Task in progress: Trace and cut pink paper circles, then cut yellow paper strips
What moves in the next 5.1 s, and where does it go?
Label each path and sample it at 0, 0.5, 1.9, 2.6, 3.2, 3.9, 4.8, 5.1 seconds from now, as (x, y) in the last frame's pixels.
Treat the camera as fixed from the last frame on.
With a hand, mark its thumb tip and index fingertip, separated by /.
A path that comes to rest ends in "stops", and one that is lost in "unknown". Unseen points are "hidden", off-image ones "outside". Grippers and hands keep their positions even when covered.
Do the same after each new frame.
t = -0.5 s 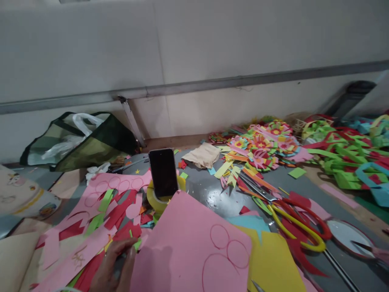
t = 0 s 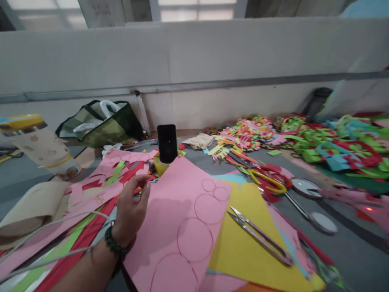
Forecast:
pink paper sheet with traced circles: (177, 227) (177, 227) (184, 213) (170, 212) (170, 216) (169, 220) stops
metal thread snips: (260, 236) (260, 236) (235, 251) (226, 277) (215, 264) (212, 263) stops
left hand: (148, 185)/(149, 180) outside (155, 262)/(183, 263) (198, 278)/(185, 231) (196, 284)/(189, 236) outside/(197, 252) outside/(198, 255) outside/(197, 261)

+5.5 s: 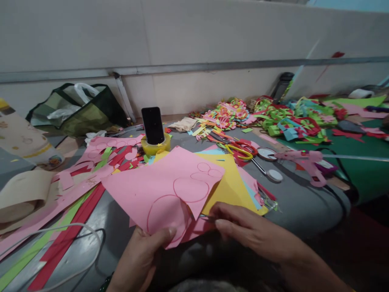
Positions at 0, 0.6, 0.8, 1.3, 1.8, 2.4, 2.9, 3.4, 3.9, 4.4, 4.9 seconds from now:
metal thread snips: (208, 217) (198, 210) (196, 211) (197, 212) (194, 211) (191, 212) (190, 214) (191, 220) (187, 222) (183, 222) (181, 223)
left hand: (181, 223)/(178, 199) (178, 226)/(179, 209) (178, 224)/(181, 206) unknown
right hand: (214, 221)/(211, 227) (201, 203)/(203, 216) (200, 204)/(205, 220) (199, 205)/(203, 220) (193, 205)/(200, 219) (191, 206)/(197, 221) (190, 210)/(197, 222) (191, 215)/(200, 227) (187, 217)/(200, 229) (184, 221)/(197, 230) (183, 222)/(196, 228)

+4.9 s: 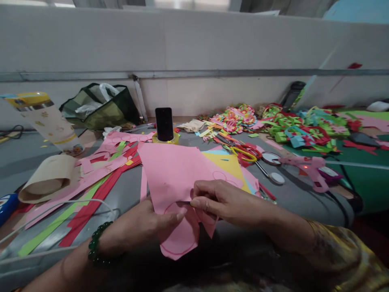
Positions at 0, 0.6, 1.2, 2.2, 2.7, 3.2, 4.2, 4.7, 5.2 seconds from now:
pink paper sheet with traced circles: (177, 178) (175, 170) (177, 167) (177, 161) (162, 153) (173, 169) (166, 169) (167, 173) (169, 175)
metal thread snips: (188, 203) (186, 189) (184, 184) (184, 171) (172, 167) (170, 139) (162, 152) (163, 155) (163, 157)
left hand: (187, 210)/(192, 192) (181, 200)/(183, 195) (182, 199)/(186, 186) (181, 176)/(177, 171) (166, 171)/(161, 162) (145, 144)/(148, 146) (153, 152)/(156, 153) (156, 158)/(162, 152) (160, 164)/(167, 155)
right hand: (190, 201)/(200, 209) (188, 188)/(196, 195) (185, 184)/(195, 189) (183, 170)/(193, 179) (173, 167)/(181, 169) (175, 132)/(180, 146) (161, 146)/(173, 160) (161, 150)/(174, 162) (162, 153)/(167, 163)

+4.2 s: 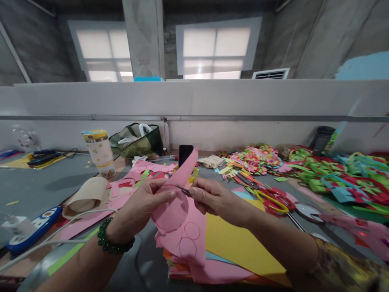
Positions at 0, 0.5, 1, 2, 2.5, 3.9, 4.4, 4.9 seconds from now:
pink paper sheet with traced circles: (184, 207) (184, 211) (186, 213) (170, 208) stops
metal thread snips: (187, 192) (187, 195) (186, 196) (200, 188) (201, 190) (195, 199) stops
left hand: (180, 192)/(181, 192) (181, 197)/(186, 192) (185, 204)/(191, 195) (191, 200)/(185, 171) (185, 185)/(189, 187) (188, 198)/(189, 199) stops
right hand: (187, 187)/(196, 201) (186, 190)/(196, 203) (186, 193)/(189, 203) (189, 202)/(189, 184) (188, 201)/(194, 195) (194, 194)/(199, 205) stops

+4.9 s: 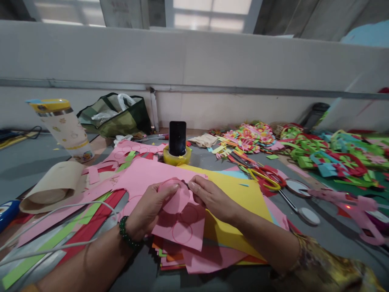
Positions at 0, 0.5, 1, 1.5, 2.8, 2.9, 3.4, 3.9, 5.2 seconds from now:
metal thread snips: (188, 186) (187, 187) (186, 190) (185, 192) (185, 195) (185, 195) (185, 193) (185, 194) (233, 186)
pink paper circle: (174, 195) (176, 199) (176, 203) (177, 208) (177, 214) (177, 213) (176, 210) (177, 214) (189, 210)
left hand: (181, 185)/(183, 187) (183, 188)/(186, 194) (186, 194)/(182, 201) (189, 199)/(188, 205) (186, 201)/(177, 210) (186, 200)/(182, 209) (186, 196)/(186, 204) (188, 201)/(185, 211) (191, 203)/(180, 205)
right hand: (188, 180)/(194, 192) (188, 183)/(194, 195) (186, 185)/(193, 197) (186, 189)/(193, 200) (185, 194)/(192, 202) (186, 193)/(193, 202) (187, 190)/(193, 200) (186, 193)/(192, 201) (226, 197)/(223, 193)

